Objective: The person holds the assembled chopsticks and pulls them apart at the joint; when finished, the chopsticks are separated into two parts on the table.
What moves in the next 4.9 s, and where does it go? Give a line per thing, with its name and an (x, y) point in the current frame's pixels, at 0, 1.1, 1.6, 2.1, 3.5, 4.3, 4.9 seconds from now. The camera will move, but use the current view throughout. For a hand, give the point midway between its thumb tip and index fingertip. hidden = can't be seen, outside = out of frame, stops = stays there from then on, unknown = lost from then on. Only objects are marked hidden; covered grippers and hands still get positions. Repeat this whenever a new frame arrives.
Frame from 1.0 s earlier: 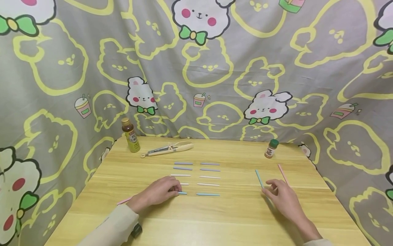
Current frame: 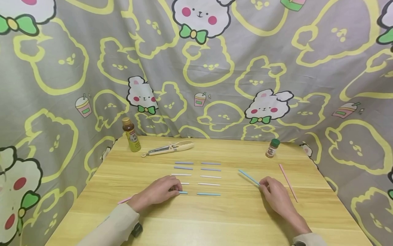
blue chopstick half: (247, 176) (190, 187) (187, 187) (187, 187) (172, 205) stops
blue chopstick half: (262, 186) (204, 187) (203, 187) (202, 187) (204, 205) (202, 206) (203, 208)
left hand: (180, 194) (196, 188) (194, 190) (192, 191) (174, 206) (163, 194) (137, 198)
right hand: (261, 187) (209, 189) (201, 188) (201, 189) (206, 208) stops

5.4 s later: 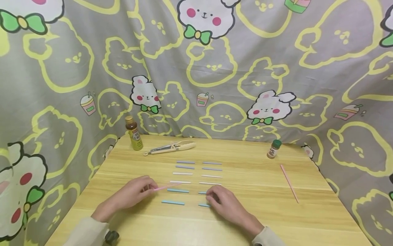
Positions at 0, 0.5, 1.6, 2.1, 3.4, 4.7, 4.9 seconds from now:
pink chopstick half: (154, 191) (183, 197) (181, 194) (168, 196) (176, 213) stops
pink chopstick half: (172, 186) (196, 196) hidden (224, 197) (206, 217) (211, 218) (211, 218)
left hand: (156, 193) (185, 199) (183, 197) (170, 199) (175, 216) stops
right hand: (206, 199) (197, 197) unknown

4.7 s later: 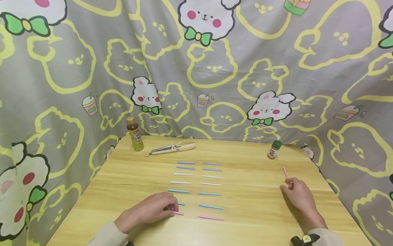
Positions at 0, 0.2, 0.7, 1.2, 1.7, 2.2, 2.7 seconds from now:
pink chopstick half: (286, 174) (288, 176) (270, 176) (243, 173) (208, 194) (196, 198) (181, 194)
pink chopstick half: hidden hidden (283, 187) (254, 193) (229, 197) (210, 198) (227, 192)
left hand: (176, 216) (176, 216) (176, 216) (176, 215) (183, 203) (197, 202) (186, 201)
right hand: (286, 183) (291, 183) (281, 184) (249, 183) (219, 198) (204, 202) (218, 198)

